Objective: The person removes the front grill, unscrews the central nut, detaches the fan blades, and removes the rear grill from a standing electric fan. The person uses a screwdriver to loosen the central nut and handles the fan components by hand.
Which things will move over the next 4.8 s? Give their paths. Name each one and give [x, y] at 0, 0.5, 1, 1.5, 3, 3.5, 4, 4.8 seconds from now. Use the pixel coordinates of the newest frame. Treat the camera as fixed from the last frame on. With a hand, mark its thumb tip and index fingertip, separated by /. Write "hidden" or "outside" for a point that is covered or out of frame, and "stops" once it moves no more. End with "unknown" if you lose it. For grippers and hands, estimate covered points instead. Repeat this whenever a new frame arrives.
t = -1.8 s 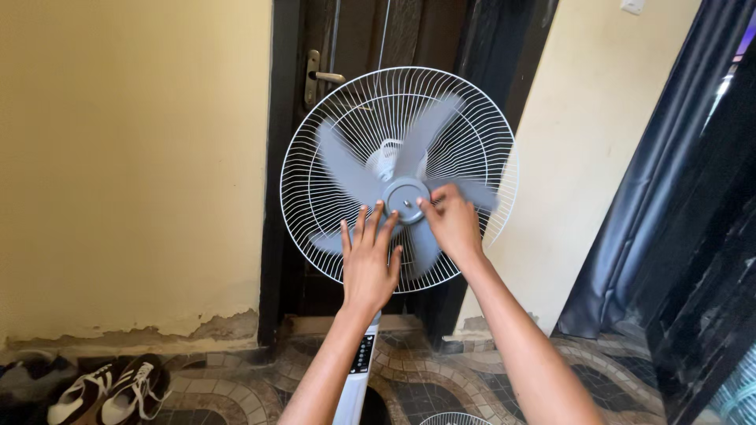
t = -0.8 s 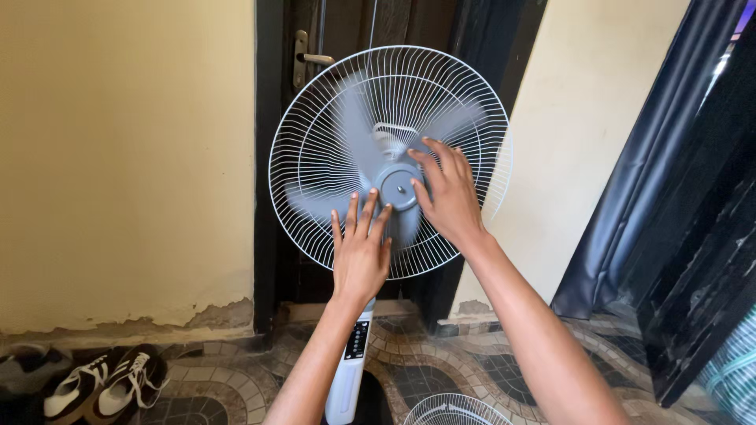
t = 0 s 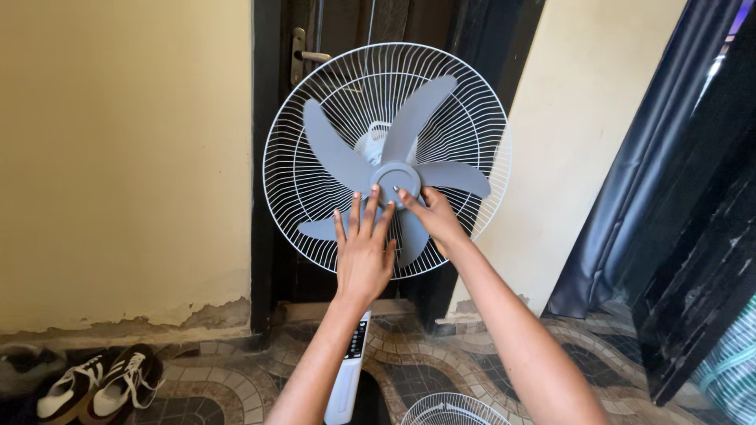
gray five-blade fan propeller: [396, 185] [394, 188] [393, 186] [395, 186] [378, 194] stops
left hand: [392, 244]/[389, 203] [389, 243]/[388, 196] [392, 244]/[384, 200] [393, 244]/[388, 197] [377, 208]/[344, 194] [368, 203]/[349, 170] [375, 203]/[363, 167] [378, 199]/[368, 170]
right hand: [402, 193]/[399, 191] [394, 215]/[392, 212] [391, 174]/[402, 141] [399, 190]/[400, 184] [380, 192]/[397, 180] [378, 196]/[375, 198] [383, 200]/[375, 201] [397, 191]/[404, 200]

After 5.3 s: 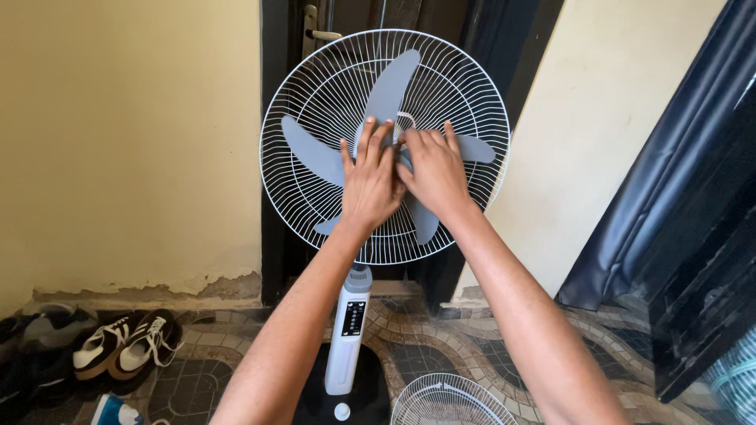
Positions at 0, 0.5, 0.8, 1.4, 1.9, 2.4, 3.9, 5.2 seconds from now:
left hand: [398, 184]/[395, 139] [389, 176]/[386, 153] [390, 180]/[379, 169] [391, 178]/[379, 174] [382, 208]/[365, 194] [397, 192]/[367, 181] [390, 183]/[367, 150] [387, 193]/[377, 168]
right hand: [401, 166]/[406, 141] [397, 169]/[408, 163] [395, 173]/[410, 171] [400, 176]/[404, 183] [410, 189]/[401, 209] [415, 161]/[431, 135] [397, 183]/[396, 182] [398, 177]/[390, 179]

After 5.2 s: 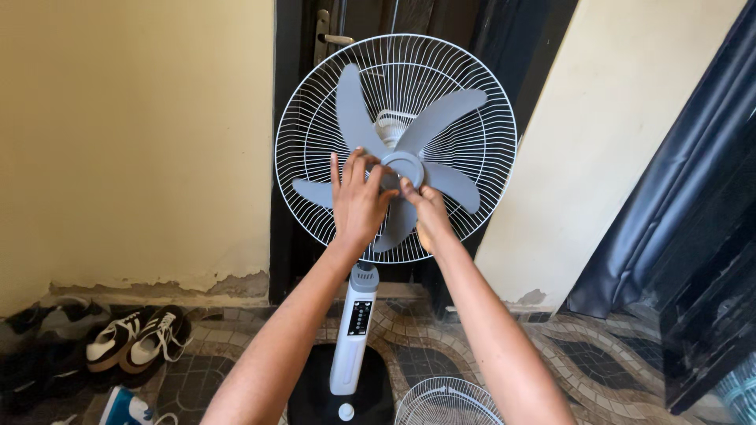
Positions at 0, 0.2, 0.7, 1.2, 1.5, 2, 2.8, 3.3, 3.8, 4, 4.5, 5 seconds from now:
gray five-blade fan propeller: [400, 174] [399, 177] [403, 174] [399, 177] [399, 177] [400, 181] [416, 263] [418, 289] [414, 316] [413, 332] [434, 353] [465, 370]
left hand: [393, 195]/[384, 172] [391, 196]/[385, 175] [387, 192]/[370, 185] [382, 185]/[367, 192] [394, 192]/[371, 191] [394, 187]/[376, 195] [405, 264]/[389, 255] [390, 305]/[377, 298] [360, 307]/[376, 300] [377, 353]/[386, 322] [365, 317]/[378, 340] [383, 385]/[384, 379]
right hand: [405, 180]/[396, 182] [408, 202]/[417, 223] [403, 184]/[419, 176] [402, 178]/[397, 181] [401, 179]/[397, 182] [397, 182]/[398, 185] [429, 273]/[422, 261] [436, 299]/[426, 288] [433, 351]/[427, 324] [431, 353]/[422, 343] [453, 371]/[444, 351] [488, 373]/[485, 367]

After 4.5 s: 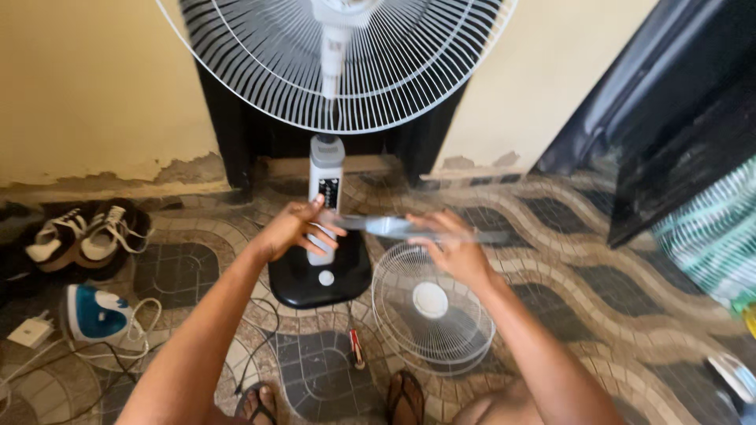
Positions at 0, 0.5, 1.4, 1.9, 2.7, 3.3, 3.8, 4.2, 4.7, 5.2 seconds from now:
gray five-blade fan propeller: [396, 228] [431, 241] [432, 303] [394, 269] stops
white standing fan with rear wire grill: [340, 18] [340, 18] [340, 18] [340, 18] outside stops
left hand: [323, 199]/[340, 221] [351, 262]/[352, 257] [338, 284]/[342, 278] [352, 197]/[356, 194] [198, 25]/outside [220, 34]/outside [222, 39]/outside [220, 41]/outside [206, 45]/outside [207, 74]/[183, 0]
right hand: [418, 243]/[409, 225] [454, 241]/[451, 236] [447, 312]/[445, 302] [399, 183]/[398, 164] [340, 0]/outside outside outside outside outside outside

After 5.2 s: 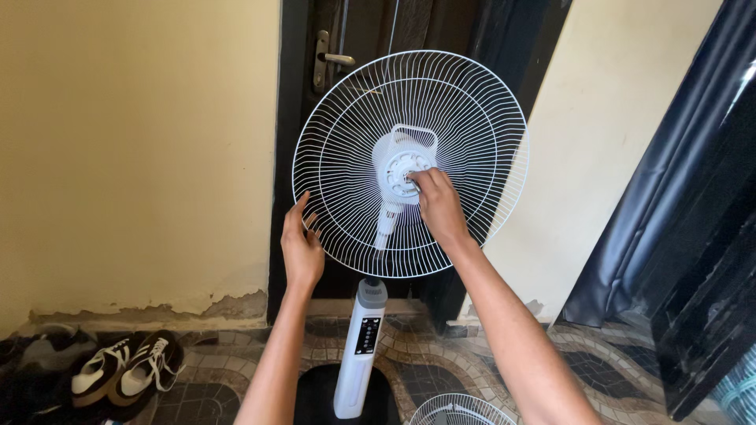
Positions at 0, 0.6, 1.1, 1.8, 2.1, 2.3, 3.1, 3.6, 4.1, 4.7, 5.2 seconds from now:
left hand: [308, 238]/[306, 194] [309, 229]/[300, 182] [313, 225]/[295, 180] [320, 223]/[296, 181] stops
right hand: [420, 188]/[414, 174] [409, 193]/[420, 177] [407, 189]/[405, 178] [407, 190]/[404, 183] [404, 191]/[412, 175] [411, 190]/[407, 178] [412, 191]/[409, 178] [412, 190]/[414, 180] [402, 195]/[417, 167] [403, 198]/[420, 173] [405, 189]/[413, 180]

